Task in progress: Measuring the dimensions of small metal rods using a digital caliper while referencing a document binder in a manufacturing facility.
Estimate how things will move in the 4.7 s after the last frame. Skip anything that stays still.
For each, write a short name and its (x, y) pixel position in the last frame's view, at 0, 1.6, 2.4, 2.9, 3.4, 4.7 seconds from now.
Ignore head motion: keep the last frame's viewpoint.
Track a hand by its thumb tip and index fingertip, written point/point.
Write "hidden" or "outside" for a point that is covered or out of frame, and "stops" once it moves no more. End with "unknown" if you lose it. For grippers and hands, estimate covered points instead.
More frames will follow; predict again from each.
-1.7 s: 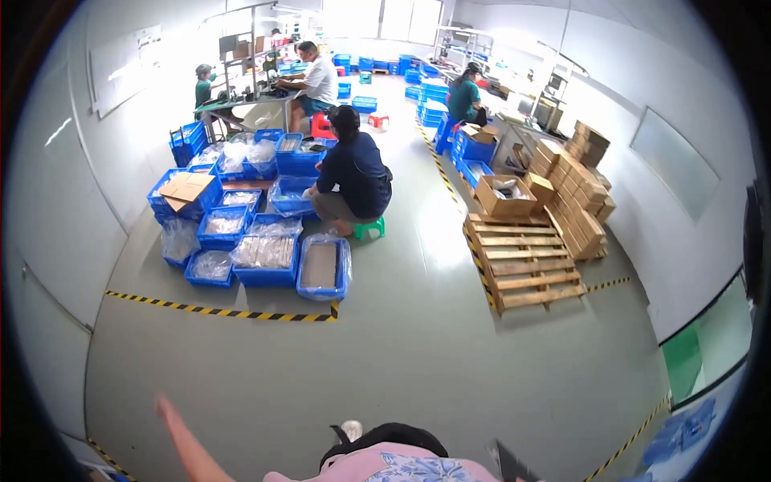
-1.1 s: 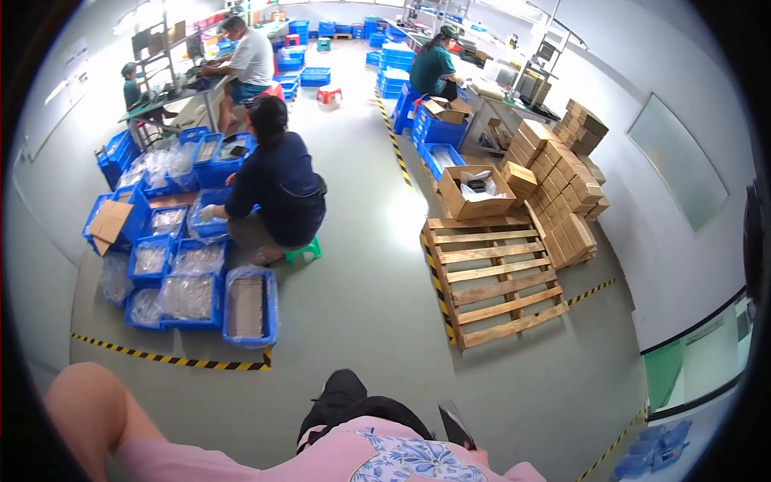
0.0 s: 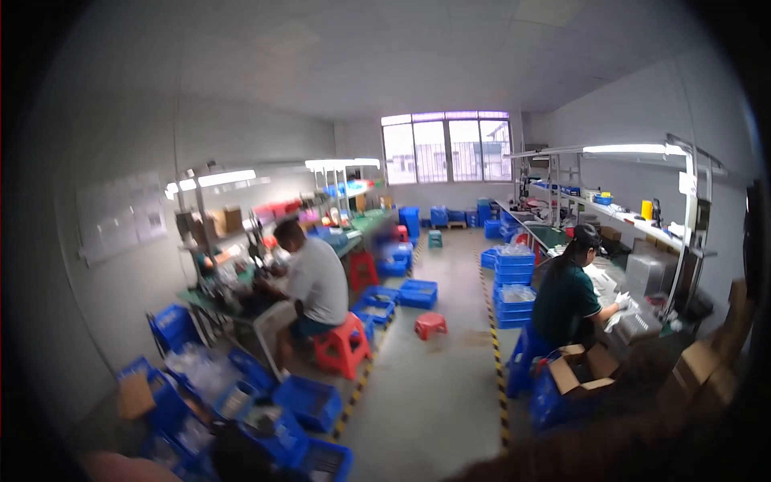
black lever arch binder: hidden (480, 281) (452, 249) (454, 232) (431, 226) (402, 224)
left hand: (214, 203)/(187, 147) (437, 245)/(436, 245) (434, 260)/(431, 261) (444, 247)/(439, 243) (428, 239)/(423, 238) (417, 228)/(416, 227)
right hand: (479, 462)/(476, 457) (494, 283)/(491, 286) (464, 245)/(462, 247) (460, 228)/(459, 228) (440, 219)/(436, 224) (402, 218)/(401, 221)

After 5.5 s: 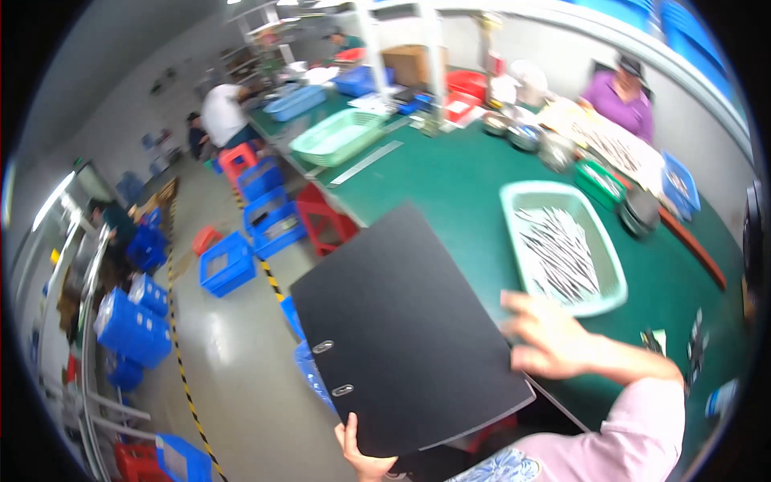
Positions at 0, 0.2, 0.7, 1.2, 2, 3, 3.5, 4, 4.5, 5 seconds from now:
black lever arch binder: (407, 331) (433, 363) (502, 365) (441, 356) (471, 365) (472, 371) (471, 369) (463, 369) (463, 368) (468, 365)
light green basket of metal rods: (561, 248) (563, 246) (624, 261) (633, 261) stops
left hand: (398, 440)/(353, 417) (411, 452)/(378, 430) (448, 456)/(420, 421) (376, 466)/(363, 400) (352, 467)/(368, 407) (350, 453)/(369, 410) (352, 445)/(364, 410) unknown
right hand: (514, 360)/(519, 332) (527, 315)/(546, 303) (645, 314)/(657, 298) (631, 379)/(635, 348) (609, 425)/(638, 375) (613, 432)/(619, 391) (612, 429)/(618, 389) stops

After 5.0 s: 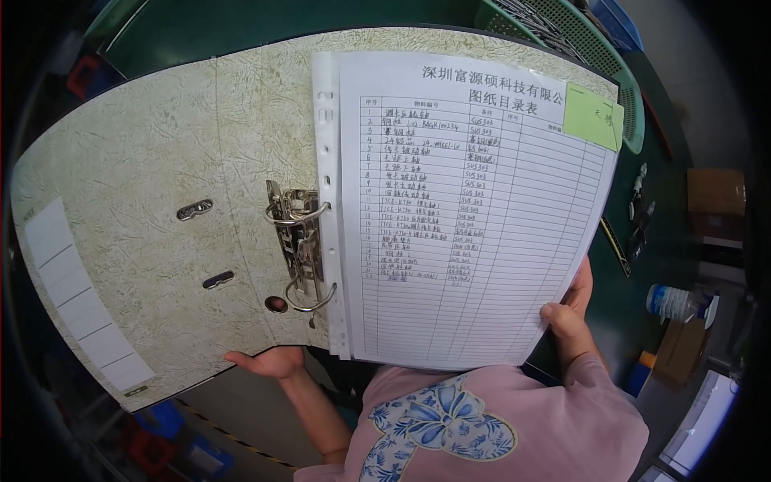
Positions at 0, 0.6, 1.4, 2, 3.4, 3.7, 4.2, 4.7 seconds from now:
black lever arch binder: (301, 217) (301, 217) (302, 218) (322, 221) (314, 215) (321, 212) stops
left hand: (223, 358)/(227, 305) (223, 354)/(227, 303) (226, 351)/(231, 299) (374, 375)/(313, 380) (438, 322)/(439, 311) (186, 346)/(165, 332) (496, 320)/(480, 282) (255, 395)/(216, 422)
right hand: (549, 308)/(551, 235) (546, 306)/(548, 234) (542, 303)/(545, 231) (515, 280)/(520, 220) (533, 241)/(522, 209) (531, 243)/(523, 213) (538, 241)/(527, 214) (540, 239)/(528, 215)

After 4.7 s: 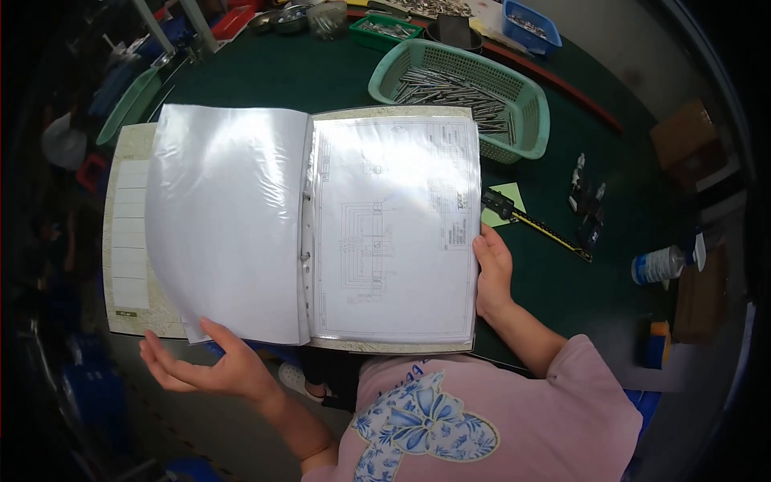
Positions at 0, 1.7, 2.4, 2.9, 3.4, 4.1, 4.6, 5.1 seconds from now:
black lever arch binder: (305, 229) (302, 231) (305, 233) (296, 244) (262, 185) (252, 197) (260, 195) (252, 188)
left hand: (228, 317)/(192, 313) (219, 332)/(183, 339) (213, 305)/(232, 299) (224, 352)/(232, 322) (189, 207)/(176, 203) (222, 228)/(209, 196) (228, 209)/(210, 180) (231, 217)/(210, 183)
right hand: (475, 237)/(463, 223) (481, 237)/(464, 224) (481, 236)/(465, 223) (481, 234)/(466, 219) (360, 326)/(367, 323) (310, 163)/(285, 144) (293, 166)/(284, 137) (282, 185)/(274, 149)

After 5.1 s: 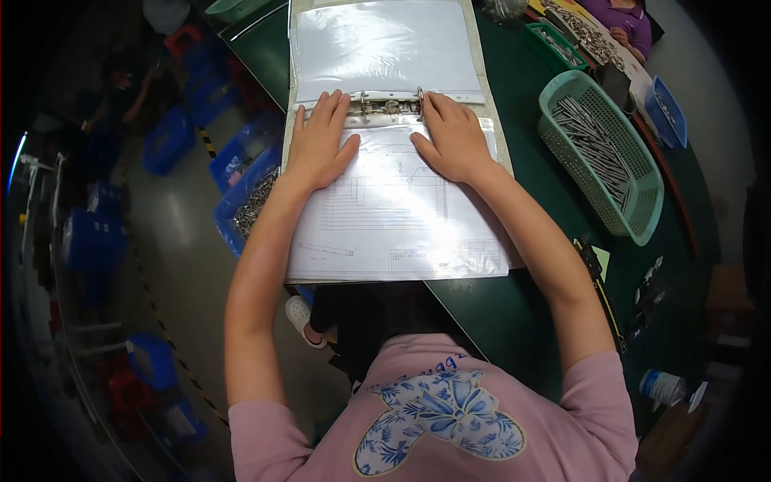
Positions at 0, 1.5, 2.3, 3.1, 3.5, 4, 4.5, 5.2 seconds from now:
black lever arch binder: (392, 123) (399, 166) stops
digital caliper: (595, 275) (591, 270) (584, 267) (583, 272) (572, 267) (575, 264) (584, 278) (569, 286)
small metal rod: hidden hidden hidden hidden hidden hidden (551, 89) (424, 286)
left hand: (351, 138)/(346, 94) (301, 211)/(269, 190) (351, 280)/(358, 280) (308, 132)/(312, 101) (581, 136)/(580, 132) (567, 128)/(565, 126) (544, 76)/(534, 70) (399, 291)/(392, 277)
right hand: (420, 135)/(428, 97) (589, 277)/(602, 260) (577, 277)/(592, 265) (578, 283)/(592, 269) (569, 280)/(584, 264) (569, 278)/(586, 262) (578, 291)/(596, 275) (571, 306)/(591, 280)

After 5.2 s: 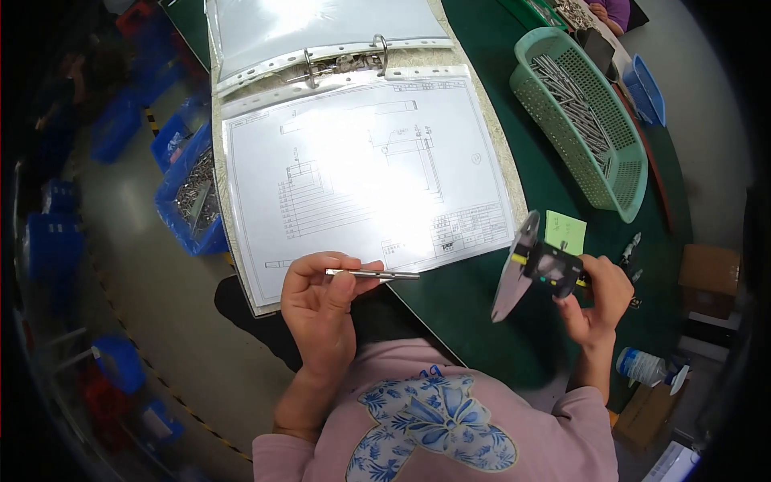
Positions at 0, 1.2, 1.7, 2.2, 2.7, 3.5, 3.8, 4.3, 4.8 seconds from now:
digital caliper: (549, 266) (468, 249) (462, 289) (469, 339) (492, 341) (440, 245) (441, 238) (440, 245) (423, 236)
small metal rod: (373, 274) (325, 285) (354, 285) (370, 283) (385, 284) (384, 291) (388, 278) (390, 281) (368, 281)
left hand: (342, 281)/(332, 264) (306, 293)/(293, 277) (334, 294)/(327, 277) (346, 290)/(343, 273) (355, 293)/(349, 274) (352, 293)/(350, 268) (351, 280)/(351, 256) (357, 279)/(356, 263) (328, 285)/(327, 258)
right hand: (553, 292)/(576, 261) (462, 263)/(512, 240) (473, 288)/(488, 226) (478, 319)/(506, 272) (489, 333)/(536, 277) (513, 283)/(523, 221) (508, 273)/(520, 215) (496, 281)/(515, 231) (485, 270)/(503, 219)

